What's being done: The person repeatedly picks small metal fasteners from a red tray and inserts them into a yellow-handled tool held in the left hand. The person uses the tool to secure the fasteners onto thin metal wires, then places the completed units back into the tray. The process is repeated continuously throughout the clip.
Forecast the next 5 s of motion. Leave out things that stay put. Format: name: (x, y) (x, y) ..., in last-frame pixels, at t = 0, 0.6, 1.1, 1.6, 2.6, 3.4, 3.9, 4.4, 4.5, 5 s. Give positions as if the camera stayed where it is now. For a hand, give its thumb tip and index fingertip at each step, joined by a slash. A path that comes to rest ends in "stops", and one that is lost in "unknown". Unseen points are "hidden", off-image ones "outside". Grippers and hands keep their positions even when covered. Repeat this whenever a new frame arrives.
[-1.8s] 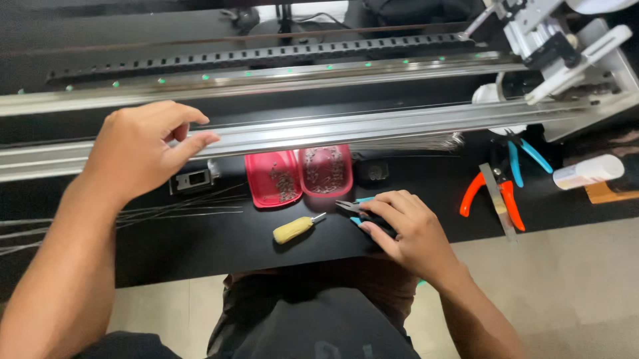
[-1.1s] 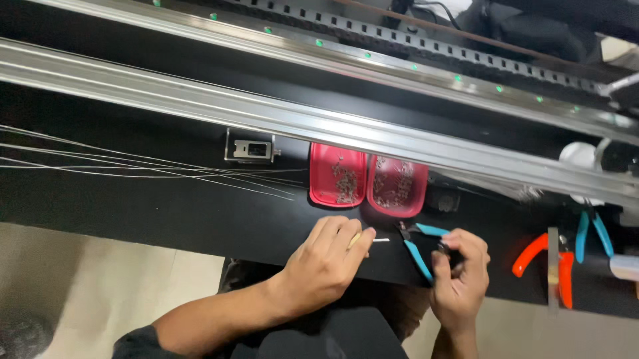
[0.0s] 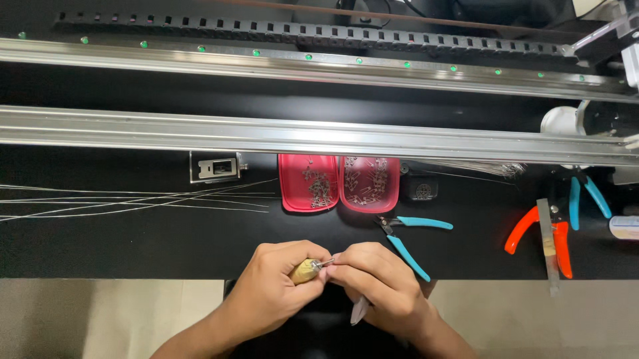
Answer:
yellow-handled tool: (309, 269) (306, 278) (302, 271) (286, 271) (289, 271) (317, 267) (317, 263) (320, 266) (320, 266) (312, 241)
black-handled flat-nose pliers: (360, 307) (385, 245) (369, 248) (331, 265) (327, 265) (345, 261) (350, 264) (350, 263) (350, 264) (372, 271)
small metal wire fastener: hidden (351, 248) (335, 254) (318, 257) (315, 257) (337, 251) (338, 251) (341, 253) (341, 254) (335, 236)
left hand: (324, 274)/(330, 270) (329, 272)/(344, 248) (320, 267)/(333, 249) (302, 264)/(315, 251) (303, 262)/(307, 251) (332, 262)/(335, 250) (333, 258)/(335, 245) (332, 260)/(336, 247) (333, 264)/(339, 252) (327, 245)/(334, 233)
right hand: (340, 278)/(330, 266) (361, 250)/(362, 239) (348, 255)/(352, 241) (333, 273)/(325, 258) (331, 274)/(324, 256) (353, 270)/(338, 259) (354, 273)/(338, 257) (355, 271)/(342, 255) (356, 272)/(348, 267) (381, 284)/(366, 275)

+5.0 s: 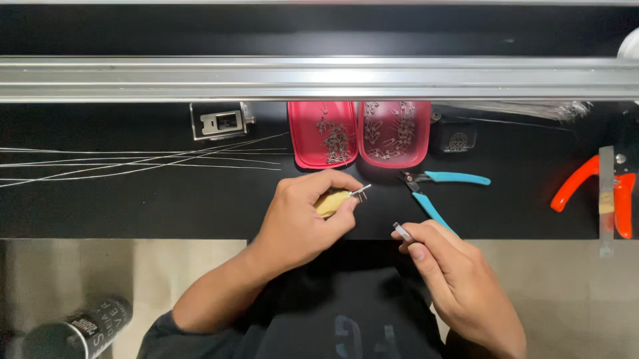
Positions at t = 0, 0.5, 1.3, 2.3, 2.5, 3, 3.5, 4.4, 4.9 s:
yellow-handled tool: (334, 201) (346, 213) (333, 199) (328, 181) (326, 177) (366, 238) (354, 235) (342, 233) hidden
black-handled flat-nose pliers: (404, 234) (390, 219) (387, 230) (378, 253) (431, 239) (453, 219) (447, 218) (392, 228) (387, 227)
small metal wire fastener: (361, 195) (378, 199) (362, 188) hidden hidden hidden hidden hidden hidden
small metal wire fastener: hidden hidden hidden hidden hidden (405, 216) (403, 218) (377, 222) hidden
left hand: (352, 206)/(361, 192) (370, 208)/(375, 194) (354, 196)/(364, 182) (293, 138)/(293, 148) (346, 168)/(350, 166) (394, 238)/(398, 217) (380, 234)/(394, 219) (363, 229)/(377, 217) (372, 245)/(377, 212)
right hand: (416, 249)/(397, 238) (397, 231)/(381, 206) (398, 245)/(381, 226) (388, 265)/(372, 252) (392, 245)/(391, 239) (417, 222)/(412, 222) (413, 217)/(404, 215) (398, 240)/(379, 209) (395, 240)/(377, 218)

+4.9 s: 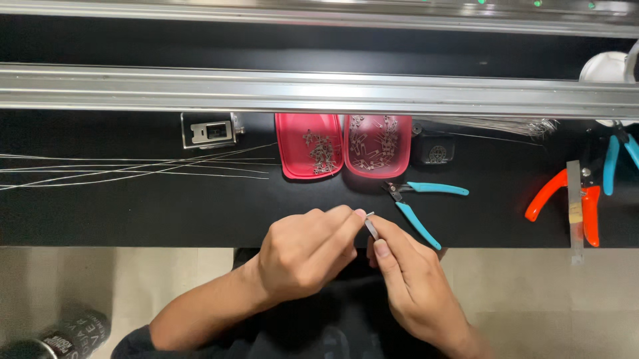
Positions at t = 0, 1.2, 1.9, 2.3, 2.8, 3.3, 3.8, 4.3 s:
yellow-handled tool: hidden (334, 233) (332, 232) (326, 226) (343, 191) (296, 146) (298, 141) (278, 161)
black-handled flat-nose pliers: (372, 231) (365, 231) (367, 228) (384, 229) (390, 241) (373, 249) (372, 247) (386, 245)
small metal wire fastener: hidden (358, 223) (360, 220) (357, 219) (377, 167) hidden hidden hidden
left hand: (357, 246)/(362, 215) (348, 232)/(355, 218) (348, 231)/(355, 216) (345, 226)/(352, 212) (353, 193)/(372, 171) (297, 152)/(296, 142) (298, 146)/(287, 153) (306, 156)/(305, 157)
right hand: (380, 244)/(364, 223) (370, 240)/(359, 238) (375, 241)/(359, 231) (388, 244)/(363, 239) (399, 247)/(371, 240) (381, 257)/(355, 249) (380, 256)/(354, 249) (372, 254)/(358, 247)

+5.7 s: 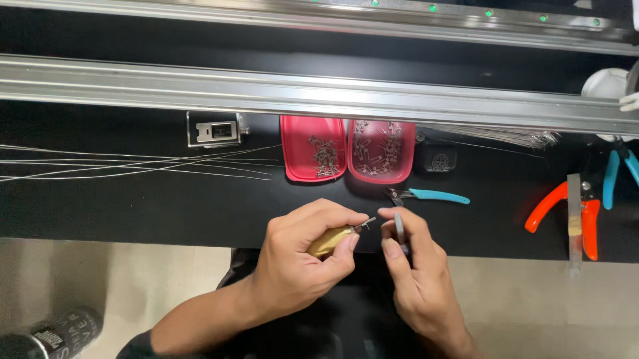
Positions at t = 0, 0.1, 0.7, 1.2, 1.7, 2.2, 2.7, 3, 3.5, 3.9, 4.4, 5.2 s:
yellow-handled tool: (333, 238) (331, 239) (357, 229) (322, 238) (326, 237) (336, 239) (336, 237) (348, 204) (311, 149) (301, 139) (320, 142) (322, 209)
black-handled flat-nose pliers: (400, 233) (382, 236) (370, 236) (358, 235) (363, 234) (366, 235) (372, 236) (420, 254) (388, 270) (385, 269) (381, 259) (416, 237)
small metal wire fastener: (364, 226) (365, 228) (356, 225) (349, 224) (356, 226) (362, 227) (364, 228) (374, 193) hidden hidden hidden hidden
left hand: (355, 235)/(366, 221) (354, 235)/(364, 221) (347, 233)/(359, 221) (338, 230)/(347, 221) (344, 236)/(354, 227) (349, 236)/(357, 224) (353, 237)/(361, 225) (357, 206)/(365, 197) (309, 156)/(299, 153) (304, 150)/(289, 151) (320, 147)/(315, 147) (358, 206)/(359, 209)
right hand: (388, 243)/(388, 210) (384, 247)/(370, 223) (377, 250)/(360, 238) (363, 246)/(346, 225) (367, 246)/(354, 240) (373, 246)/(358, 240) (379, 246)/(361, 243) (429, 258)/(401, 256) (397, 274)/(374, 275) (393, 274)/(372, 276) (380, 269)/(367, 267) (382, 228)/(384, 213)

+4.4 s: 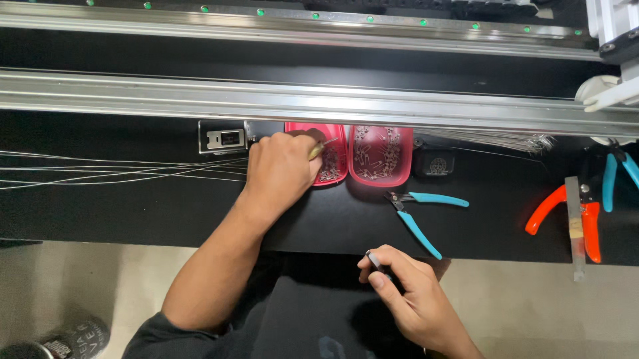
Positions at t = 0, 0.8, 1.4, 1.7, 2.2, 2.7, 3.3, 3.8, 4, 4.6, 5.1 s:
yellow-handled tool: (316, 151) (316, 215) (342, 246) (335, 240) (330, 240) (357, 226) (334, 237) (342, 243) (343, 242) (338, 236) (300, 154)
black-handled flat-nose pliers: (375, 263) (407, 240) (420, 226) (410, 223) (371, 234) (374, 236) (367, 234) (371, 239) (372, 240) (378, 238) (364, 260)
small metal wire fastener: hidden (363, 218) (390, 230) (376, 228) (362, 225) (361, 224) (360, 223) (366, 232) (368, 232) (369, 227) hidden
left hand: (315, 155)/(310, 155) (350, 211)/(352, 214) (366, 246)/(384, 227) (361, 240)/(377, 227) (349, 233)/(357, 220) (362, 243)/(367, 225) (350, 231)/(358, 221) (358, 239)/(363, 230) (356, 240)/(364, 229) (353, 236)/(361, 225) (303, 158)/(309, 141)
right hand: (375, 273)/(362, 272) (374, 232)/(376, 218) (397, 230)/(390, 227) (384, 228)/(386, 219) (374, 248)/(364, 226) (378, 248)/(359, 248) (373, 247)/(361, 230) (377, 248)/(365, 246) (379, 248)/(369, 257) (382, 249)/(366, 248) (373, 264)/(351, 269)

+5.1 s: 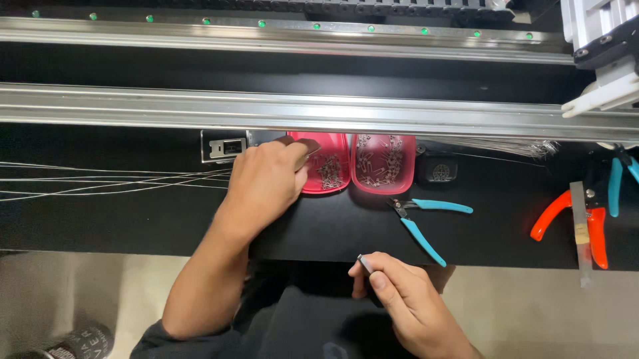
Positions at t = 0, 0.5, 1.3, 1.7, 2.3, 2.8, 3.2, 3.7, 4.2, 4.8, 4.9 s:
yellow-handled tool: (303, 162) (294, 172) (349, 254) (346, 248) (336, 248) (331, 244) (335, 247) (336, 247) (338, 246) (328, 241) (329, 242)
black-handled flat-nose pliers: (365, 266) (370, 262) (437, 247) (413, 247) (376, 244) (378, 247) (366, 246) (371, 244) (371, 246) (378, 250) (372, 253)
small metal wire fastener: hidden hidden (397, 232) (385, 235) (368, 235) (362, 232) stops
left hand: (305, 165)/(311, 148) (314, 170)/(313, 167) (374, 254)/(393, 228) (367, 247)/(382, 229) (355, 246)/(362, 230) (349, 242)/(357, 230) (351, 244)/(356, 232) (353, 247)/(361, 237) (353, 248)/(360, 233) (347, 244)/(358, 232) (349, 244)/(358, 233)
right hand: (375, 270)/(353, 276) (358, 272)/(347, 268) (401, 237)/(406, 233) (387, 247)/(398, 225) (380, 253)/(365, 241) (379, 257)/(363, 243) (371, 260)/(358, 248) (376, 254)/(362, 251) (377, 255)/(363, 256) (384, 258)/(368, 263) (379, 259)/(364, 260)

